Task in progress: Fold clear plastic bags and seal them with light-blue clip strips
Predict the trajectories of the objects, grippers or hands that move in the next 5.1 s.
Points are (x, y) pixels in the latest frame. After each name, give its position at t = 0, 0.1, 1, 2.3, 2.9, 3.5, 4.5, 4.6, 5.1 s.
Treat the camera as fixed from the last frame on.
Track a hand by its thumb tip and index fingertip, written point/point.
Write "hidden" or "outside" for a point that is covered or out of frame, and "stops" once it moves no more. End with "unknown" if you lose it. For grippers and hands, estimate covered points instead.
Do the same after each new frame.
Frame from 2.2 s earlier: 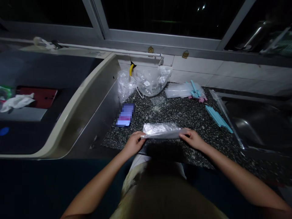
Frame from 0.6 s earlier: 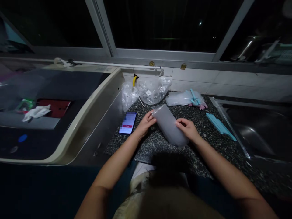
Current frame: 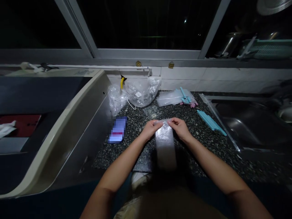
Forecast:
small folded clear plastic bag: (165, 144) (166, 144) (163, 143) (159, 141) (158, 138) (142, 133) (153, 144) (150, 144) (149, 146)
light-blue clip strip: hidden hidden hidden (208, 117) (214, 120) (176, 114) (161, 129) stops
left hand: (163, 123)/(162, 125) (162, 123)/(162, 126) (168, 133)/(165, 139) (163, 126)/(161, 129) (160, 125)/(158, 126) (138, 121)/(137, 122) (158, 127)/(155, 129) stops
right hand: (167, 122)/(168, 123) (167, 122)/(169, 124) (169, 122)/(172, 124) (211, 118)/(212, 117) (214, 124)/(220, 126) (179, 118)/(179, 119) (166, 126)/(166, 131) (169, 123)/(167, 126) (163, 133)/(164, 130)

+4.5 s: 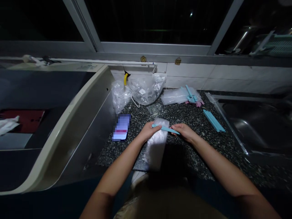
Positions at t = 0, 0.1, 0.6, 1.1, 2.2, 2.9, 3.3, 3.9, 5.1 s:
small folded clear plastic bag: (157, 144) (154, 144) (153, 146) (155, 144) (157, 146) (152, 141) (152, 140) (156, 139) (158, 142)
light-blue clip strip: (166, 129) (166, 128) (164, 129) (165, 127) (166, 124) (179, 122) (178, 122) (189, 118) (174, 127)
left hand: (163, 126)/(160, 128) (162, 125)/(158, 127) (161, 126)/(160, 127) (156, 119)/(160, 126) (160, 123)/(159, 126) (153, 118)/(153, 122) (153, 118)/(152, 122) (158, 124)/(157, 122) (162, 126)/(160, 127)
right hand: (171, 126)/(171, 130) (175, 122)/(172, 125) (169, 133)/(169, 129) (170, 131)/(169, 129) (174, 128)/(173, 127) (188, 122)/(187, 121) (182, 123)/(181, 121) (184, 119)/(187, 117) (174, 128)/(173, 126)

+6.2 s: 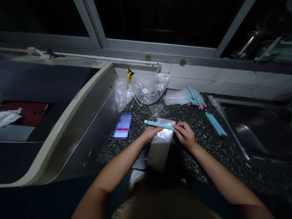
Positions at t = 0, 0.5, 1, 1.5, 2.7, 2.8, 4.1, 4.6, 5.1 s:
small folded clear plastic bag: (161, 145) (161, 145) (157, 149) (155, 146) (160, 147) (159, 145) (173, 123) (184, 94) (178, 96)
light-blue clip strip: (160, 125) (160, 125) (161, 128) (163, 126) (161, 126) (160, 125) (179, 107) (196, 89) (191, 90)
left hand: (166, 128)/(164, 125) (165, 126)/(164, 127) (167, 131)/(165, 132) (159, 121)/(157, 127) (166, 128)/(165, 127) (164, 125)/(163, 124) (170, 126)/(169, 125) (175, 99)/(172, 92) (159, 101)/(156, 96)
right hand: (175, 130)/(171, 126) (174, 130)/(171, 127) (170, 134)/(171, 136) (170, 134)/(171, 135) (172, 130)/(173, 130) (170, 130)/(171, 130) (186, 114)/(187, 114) (197, 94)/(200, 95) (191, 92)/(193, 90)

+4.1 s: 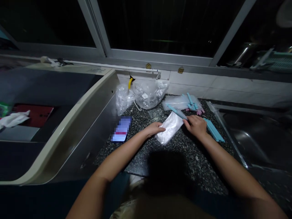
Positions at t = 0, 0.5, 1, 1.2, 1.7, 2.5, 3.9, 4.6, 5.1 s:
small folded clear plastic bag: (170, 128) (182, 100) (177, 101) (179, 102) stops
light-blue clip strip: (177, 113) (195, 95) (190, 96) (192, 100) stops
large clear plastic bag with white label: (150, 94) (150, 94) (150, 92) (150, 92) (164, 113) (170, 136) (180, 140) (183, 147) (175, 162)
left hand: (167, 130)/(166, 130) (174, 104)/(171, 97) (158, 106)/(156, 101) (153, 104)/(153, 104) (164, 129)/(163, 130) (137, 125)/(135, 121) (135, 137)/(134, 134) (135, 154)/(134, 159) (139, 140)/(133, 146)
right hand: (184, 120)/(185, 119) (195, 100)/(198, 101) (189, 98)/(191, 96) (179, 101)/(178, 102) (187, 103)/(183, 104) (196, 139)/(197, 140) (233, 162)/(229, 160) (229, 171)/(224, 169) (224, 142)/(215, 125)

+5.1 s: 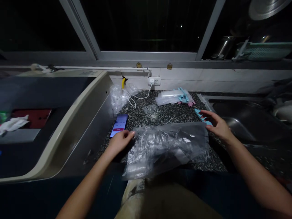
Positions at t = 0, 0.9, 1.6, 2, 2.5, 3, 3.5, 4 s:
large clear plastic bag with white label: (168, 147) (171, 129) (177, 131) (170, 136) (168, 137) (172, 138) (167, 154) (162, 156)
left hand: (135, 132)/(130, 139) (129, 109)/(127, 118) (143, 142)/(141, 145) (134, 147)/(132, 153) (139, 148)/(140, 140) (184, 172)/(186, 168) (143, 167)/(146, 167) (133, 163)/(133, 168)
right hand: (207, 124)/(201, 112) (208, 108)/(209, 110) (207, 111)/(208, 114) (192, 107)/(192, 106) (189, 120)/(191, 122) (196, 127)/(200, 128) (189, 131)/(183, 126) (185, 143)/(180, 143)

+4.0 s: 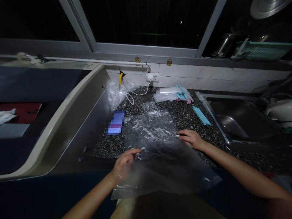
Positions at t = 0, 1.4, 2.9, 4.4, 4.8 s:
large clear plastic bag with white label: (160, 152) (159, 129) (155, 143) (158, 124) (159, 124)
left hand: (131, 159)/(131, 165) (139, 150)/(141, 141) (129, 146)/(129, 134) (142, 129)/(141, 124) (156, 137)/(157, 128)
right hand: (182, 139)/(178, 140) (185, 135)/(188, 133) (172, 142)/(167, 141) (177, 131)/(177, 130) (171, 139)/(171, 135)

